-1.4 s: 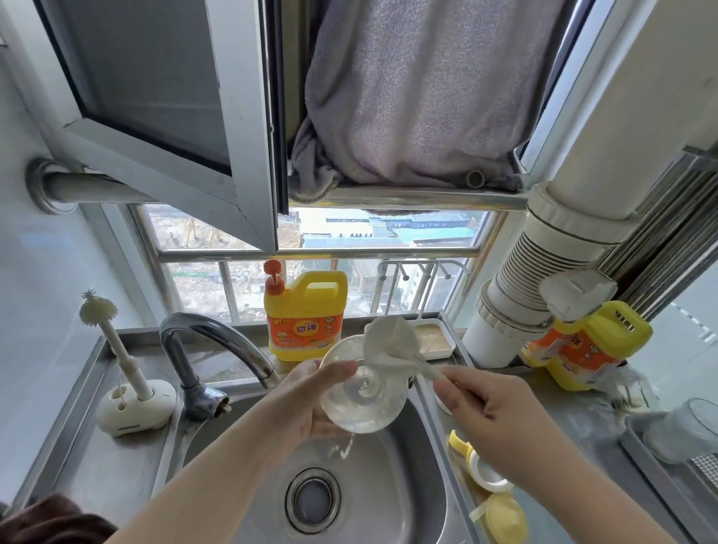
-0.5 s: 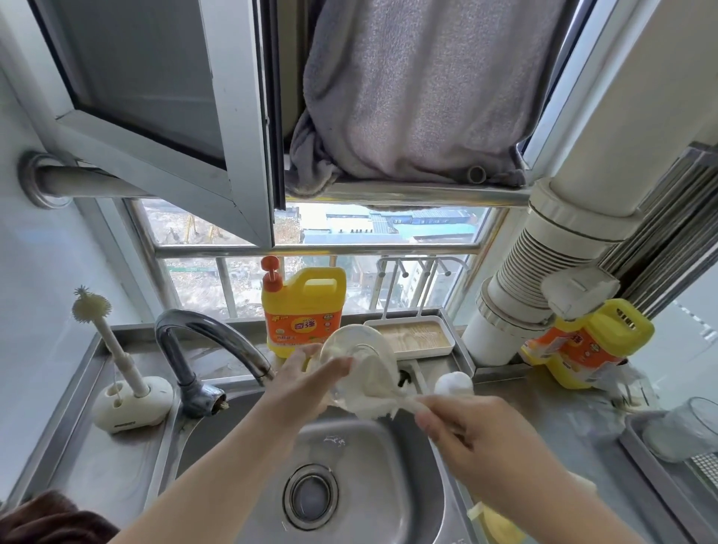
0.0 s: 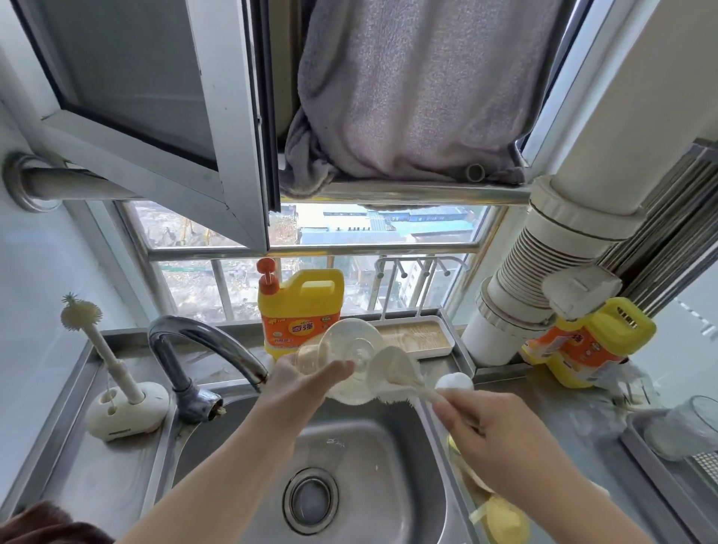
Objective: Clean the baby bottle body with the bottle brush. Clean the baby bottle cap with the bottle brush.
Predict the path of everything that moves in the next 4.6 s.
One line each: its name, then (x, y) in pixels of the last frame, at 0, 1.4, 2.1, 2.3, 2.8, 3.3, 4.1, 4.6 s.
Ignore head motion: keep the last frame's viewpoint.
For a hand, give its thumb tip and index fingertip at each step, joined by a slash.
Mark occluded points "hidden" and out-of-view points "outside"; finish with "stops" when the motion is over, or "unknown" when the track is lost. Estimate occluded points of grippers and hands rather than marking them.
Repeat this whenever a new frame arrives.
clear baby bottle body: (346, 357) (372, 387) (454, 403) (458, 405) (471, 414) (464, 414) stops
white baby bottle cap: (453, 384) (453, 384) (453, 384) (453, 384) (453, 384) (454, 386) (434, 362) (386, 375)
white bottle brush: (406, 381) (417, 425) (516, 388) (520, 390) (513, 390) (526, 385) (516, 377) (438, 364)
left hand: (363, 369)/(345, 359) (383, 397)/(356, 373) (462, 391)/(444, 395) (466, 389)/(448, 393) (477, 397)/(463, 396) (445, 388)/(478, 375) (450, 380)/(437, 339) (376, 336)/(392, 356)
right hand: (426, 403)/(411, 399) (444, 441)/(427, 447) (535, 406)/(538, 432) (539, 408)/(544, 434) (531, 404)/(529, 424) (543, 401)/(541, 422) (531, 390)/(528, 410) (460, 379)/(452, 396)

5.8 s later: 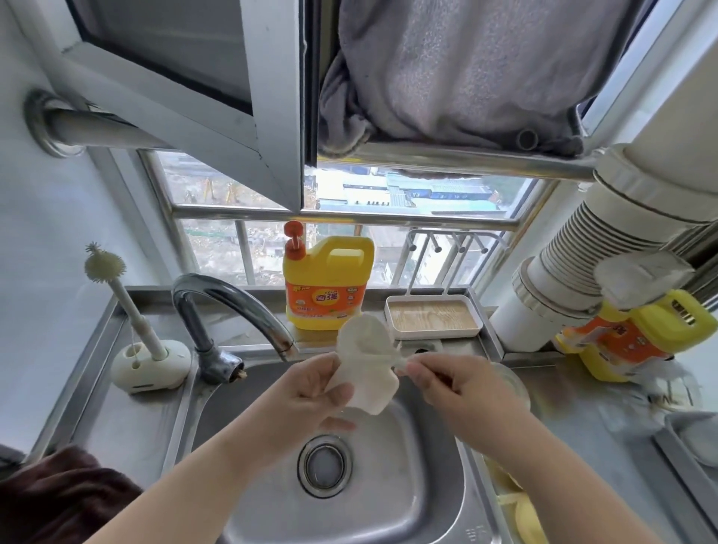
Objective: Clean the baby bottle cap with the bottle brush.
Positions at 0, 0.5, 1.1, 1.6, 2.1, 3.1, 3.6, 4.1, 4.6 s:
white baby bottle cap: (366, 384) (349, 372) (330, 353) (299, 350) (307, 353) (330, 345) (318, 339) (302, 343) (315, 343)
white bottle brush: (377, 350) (402, 356) (359, 322) (366, 334) (379, 354) (358, 307) (381, 309) (372, 342) (362, 307)
left hand: (351, 388)/(366, 377) (347, 372)/(352, 370) (309, 358)/(320, 349) (296, 357)/(315, 336) (305, 345)/(320, 347) (318, 339)/(319, 339) (312, 338)/(325, 334) (302, 327)/(324, 326) (309, 297)/(330, 310)
right hand: (411, 366)/(398, 382) (427, 361)/(416, 374) (391, 333)/(397, 355) (391, 342)/(393, 368) (411, 350)/(410, 376) (398, 326)/(384, 347) (412, 322)/(400, 348) (405, 335)/(396, 363) (409, 317)/(393, 344)

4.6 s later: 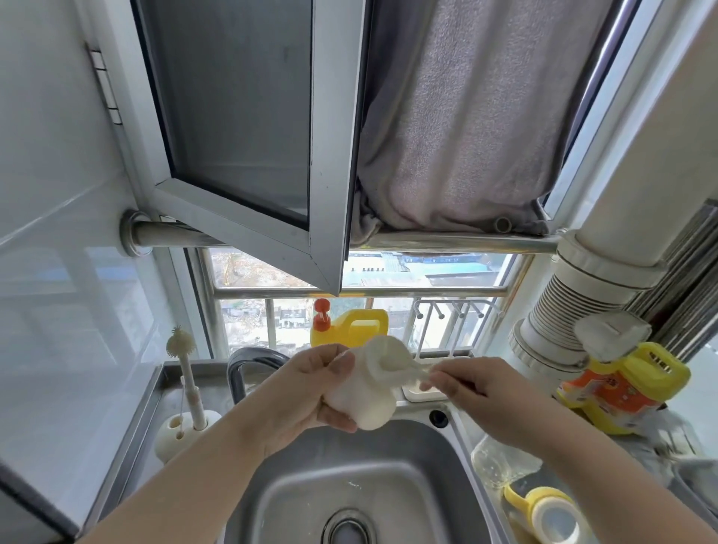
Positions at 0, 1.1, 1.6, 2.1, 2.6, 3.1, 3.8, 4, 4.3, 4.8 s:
white baby bottle cap: (362, 396) (367, 383) (368, 380) (368, 385) (377, 383) (388, 382) (388, 387) (402, 388) (390, 377) (391, 382)
white bottle brush: (395, 367) (391, 352) (410, 356) (414, 386) (407, 364) (429, 354) (422, 370) (425, 353) (424, 361) (437, 355)
left hand: (357, 360)/(371, 370) (359, 362)/(366, 370) (361, 360)/(364, 372) (368, 363)/(365, 373) (379, 376)/(388, 365) (392, 393)/(396, 362) (393, 380)/(402, 369) (395, 386)/(404, 387) (395, 361)/(403, 357) (385, 367)/(401, 363)
right hand: (431, 372)/(421, 394) (424, 361)/(412, 376) (438, 364)/(432, 380) (438, 379)/(432, 397) (442, 371)/(432, 389) (459, 361)/(448, 379) (453, 373)/(445, 393) (457, 360)/(445, 378) (457, 368)/(446, 384) (465, 361)/(454, 378)

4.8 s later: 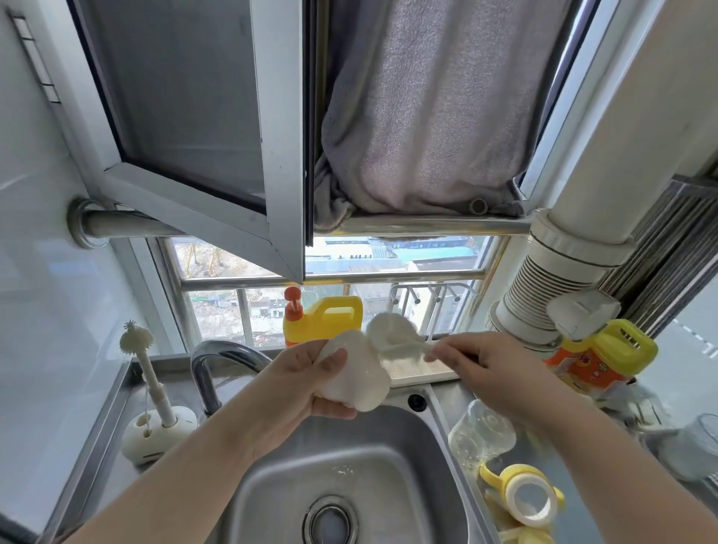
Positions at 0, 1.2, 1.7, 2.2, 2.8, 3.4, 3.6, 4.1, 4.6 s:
white baby bottle cap: (353, 371) (351, 366) (346, 352) (356, 418) (338, 371) (342, 379) (347, 385) (347, 378) (346, 377)
white bottle brush: (402, 341) (407, 373) (403, 385) (371, 367) (385, 347) (375, 399) (377, 356) stops
left hand: (346, 356)/(365, 351) (336, 345)/(353, 349) (337, 339)/(351, 341) (368, 395)/(367, 387) (350, 389)/(346, 340) (364, 410)/(366, 346) (365, 401)/(368, 350) (365, 389)/(366, 343) (364, 391)/(370, 344)
right hand: (431, 346)/(420, 364) (431, 375)/(417, 399) (429, 392)/(427, 405) (384, 405)/(385, 408) (408, 360)/(404, 368) (391, 382)/(392, 399) (417, 387)/(400, 367) (418, 375)/(403, 358) (419, 375)/(406, 360)

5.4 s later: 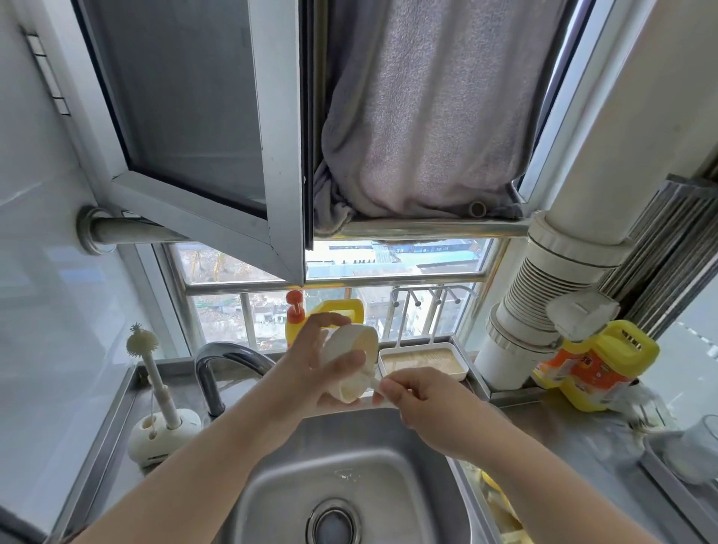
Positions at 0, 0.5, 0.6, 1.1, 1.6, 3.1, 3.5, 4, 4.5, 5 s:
white baby bottle cap: (348, 360) (350, 366) (346, 360) (344, 350) (344, 351) (348, 352) (343, 343) (347, 333) (356, 328) (354, 331)
white bottle brush: (368, 379) (376, 373) (364, 402) (369, 388) (368, 376) (376, 362) (362, 394) (364, 379) (372, 358) (384, 332)
left hand: (377, 374)/(355, 326) (371, 374)/(367, 338) (367, 377)/(362, 332) (361, 376)/(360, 323) (357, 376)/(358, 319) (369, 367)/(369, 321) (357, 368)/(360, 315) (368, 360)/(366, 303) (384, 346)/(357, 302) (376, 340)/(382, 303)
right hand: (376, 377)/(372, 407) (386, 385)/(389, 400) (374, 395)/(372, 430) (380, 381)/(375, 411) (380, 378)/(380, 403) (390, 374)/(391, 386) (374, 380)/(372, 418) (375, 364)/(376, 404) (379, 352)/(381, 390) (400, 352)/(407, 354)

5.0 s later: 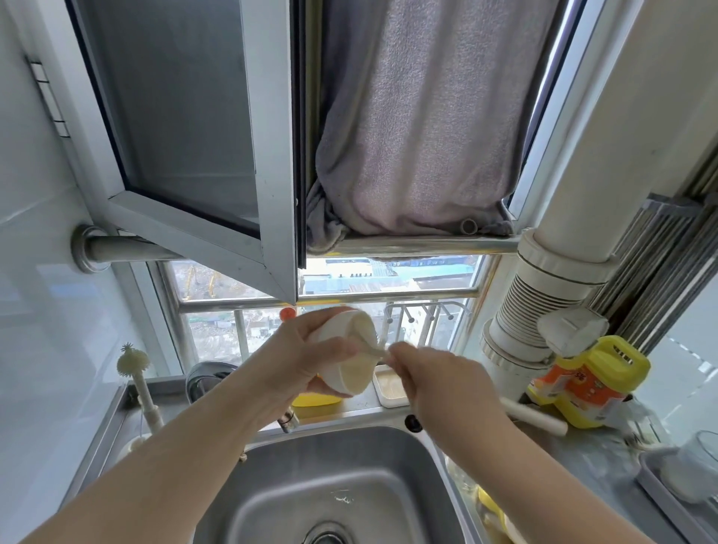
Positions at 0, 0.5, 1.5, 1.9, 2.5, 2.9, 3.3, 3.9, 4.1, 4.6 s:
white baby bottle cap: (344, 351) (338, 353) (337, 355) (337, 356) (333, 345) (325, 341) (325, 332) (334, 340) (329, 362) (323, 347)
white bottle brush: (375, 351) (375, 335) (369, 399) (351, 381) (356, 396) (342, 384) (361, 344) (347, 365) (348, 372) (333, 384)
left hand: (365, 361)/(372, 322) (358, 353)/(367, 315) (369, 394)/(354, 323) (360, 350)/(347, 322) (352, 358)/(356, 312) (344, 357)/(349, 308) (347, 351)/(343, 301) (364, 389)/(347, 309) (349, 355)/(352, 329) (342, 366)/(349, 313)
right hand: (392, 371)/(398, 373) (396, 358)/(399, 358) (360, 372)/(348, 402) (361, 373)/(359, 410) (352, 373)/(349, 411) (351, 375)/(338, 414) (373, 359)/(378, 366) (354, 363)/(354, 402) (360, 392)/(374, 397) (343, 368)/(344, 408)

